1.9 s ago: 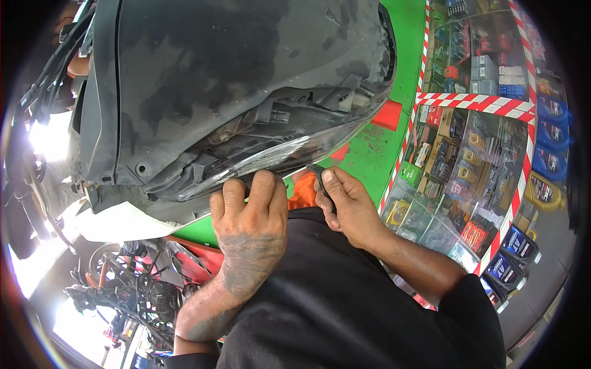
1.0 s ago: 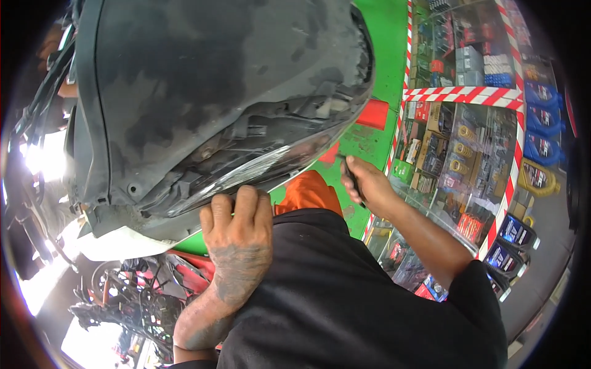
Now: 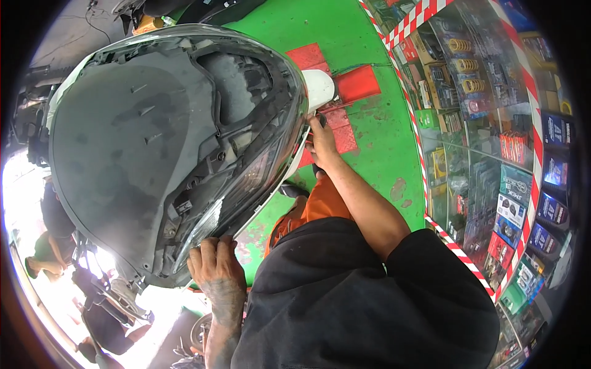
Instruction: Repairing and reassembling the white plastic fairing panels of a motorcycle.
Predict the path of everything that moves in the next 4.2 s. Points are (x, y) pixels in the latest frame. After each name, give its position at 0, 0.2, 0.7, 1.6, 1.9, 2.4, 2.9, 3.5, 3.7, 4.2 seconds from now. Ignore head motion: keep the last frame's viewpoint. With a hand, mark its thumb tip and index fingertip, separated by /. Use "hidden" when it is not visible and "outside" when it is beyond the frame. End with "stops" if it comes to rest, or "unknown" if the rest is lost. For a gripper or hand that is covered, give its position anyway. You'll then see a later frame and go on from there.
white side fairing panel: (274, 192) (275, 191) (277, 188) (280, 188) (279, 188) (172, 276) (199, 274) (203, 245) (206, 235) (204, 221)
black pry tool: (320, 121) (318, 119) (315, 121) (314, 123) (313, 118) (324, 110) (333, 104) (335, 104) (338, 102) (343, 118)
left hand: (231, 245)/(227, 240) (232, 247)/(228, 243) (229, 250)/(225, 246) (227, 248)/(223, 242) (226, 248)/(225, 241) (156, 306)/(140, 302) (172, 299)/(152, 300) (171, 288)/(142, 289) (171, 286)/(142, 287) (166, 284)/(140, 282)
right hand: (308, 116)/(307, 120) (306, 120)/(305, 120) (302, 124)/(300, 127) (302, 124)/(298, 117) (303, 122)/(299, 111) (314, 112)/(311, 109) (322, 109)/(319, 105) (322, 104)/(324, 109) (326, 103)/(327, 106) (332, 101)/(324, 102)

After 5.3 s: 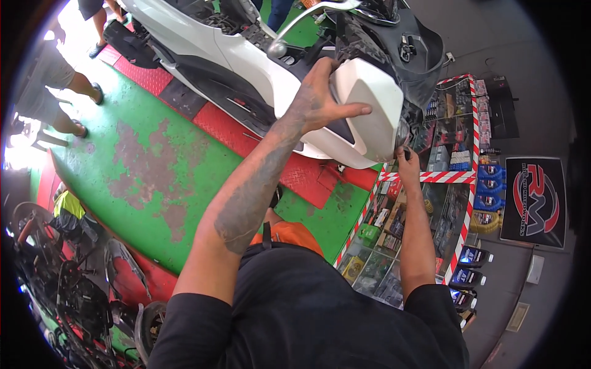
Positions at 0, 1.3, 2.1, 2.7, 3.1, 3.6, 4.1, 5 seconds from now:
white side fairing panel: (371, 115) (283, 134) (268, 127) (340, 101) (374, 112) (371, 107) (371, 107) (363, 106)
black pry tool: (406, 154) (390, 164) (389, 166) (396, 158) (403, 156) (375, 208) (338, 153) (344, 145)
left hand: (365, 112)/(338, 68) (219, 107)/(235, 93) (222, 146)/(232, 133) (356, 163)/(352, 146) (354, 148)/(353, 138) (347, 193)/(349, 180) (334, 163)/(333, 154) (349, 138)/(349, 147)
right hand: (394, 146)/(394, 152) (389, 163)/(389, 166) (388, 164)/(391, 169) (388, 155)/(387, 157) (393, 148)/(392, 156) (399, 187)/(378, 179) (378, 169)/(386, 157) (380, 157)/(387, 155)

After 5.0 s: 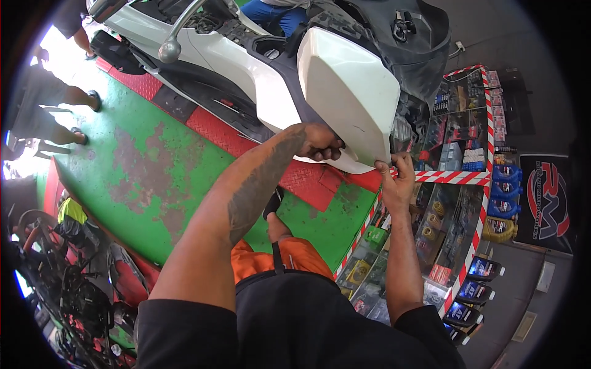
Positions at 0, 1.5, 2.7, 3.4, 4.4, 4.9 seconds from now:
white side fairing panel: (351, 101) (358, 105) (350, 106) (365, 112) (337, 123) (306, 148)
black pry tool: (334, 148) (303, 123) (312, 130) hidden hidden hidden
left hand: (340, 140)/(341, 150) (304, 120)/(303, 131) (310, 131)/(307, 138) (325, 130)/(320, 135) (294, 90)/(290, 92) (277, 103)/(271, 104)
right hand: (376, 162)/(385, 160) (379, 164)/(376, 158) (375, 163)/(372, 164) (384, 168)/(381, 167) (364, 173)/(366, 175) (362, 177)/(365, 177)

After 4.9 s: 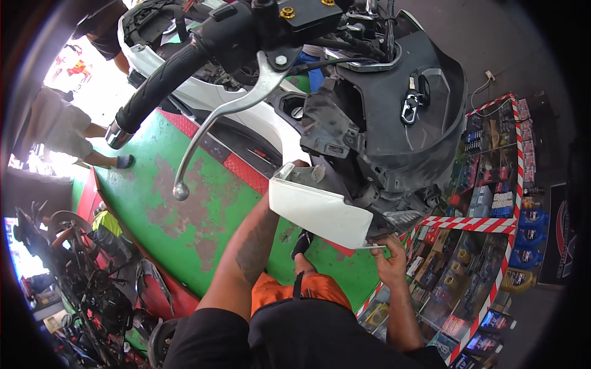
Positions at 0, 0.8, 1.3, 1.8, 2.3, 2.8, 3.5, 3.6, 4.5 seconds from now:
white side fairing panel: (321, 212) (247, 226) (224, 182) (237, 151) (372, 198) (362, 181) (366, 171) (366, 169) (289, 209)
black pry tool: hidden hidden hidden (283, 232) (313, 224) (327, 202) (291, 188) (291, 179) (315, 183)
left hand: (299, 162)/(294, 161) (270, 188)/(266, 181) (276, 173)/(271, 165) (286, 233)/(286, 235) (316, 227)/(314, 222) (329, 208)/(323, 204) (290, 190)/(290, 185) (290, 183)/(290, 179) (317, 179)/(318, 186)
right hand: (367, 247)/(372, 244) (360, 251)/(360, 246) (359, 241)/(363, 234) (377, 242)/(375, 232) (374, 224)/(372, 215) (373, 227)/(378, 207) (366, 224)/(366, 209) (363, 224)/(363, 209) (364, 232)/(377, 214)

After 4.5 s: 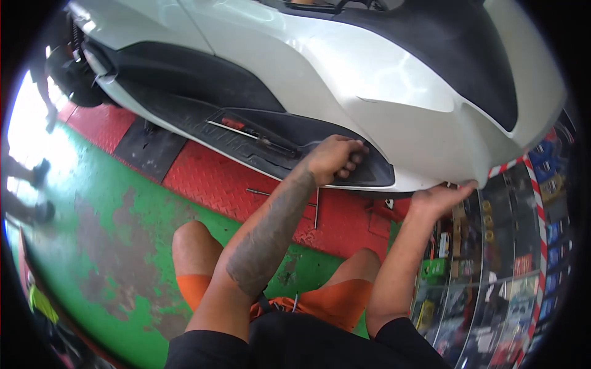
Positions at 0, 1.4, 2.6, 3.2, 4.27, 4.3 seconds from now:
white side fairing panel: (443, 134) (434, 65) (445, 86) (449, 88) (428, 77) (423, 72)
black pry tool: (356, 150) (342, 141) (317, 131) (321, 133) (325, 134) (328, 137)
left hand: (360, 141)/(362, 155) (346, 140)/(343, 145) (322, 127)/(327, 139) (322, 127)/(328, 138) (324, 129)/(331, 144) (331, 136)/(336, 152)
right hand: (478, 183)/(467, 162) (476, 193)/(464, 175) (470, 191)/(465, 172) (470, 193)/(465, 173) (470, 189)/(465, 170) (471, 189)/(464, 169)

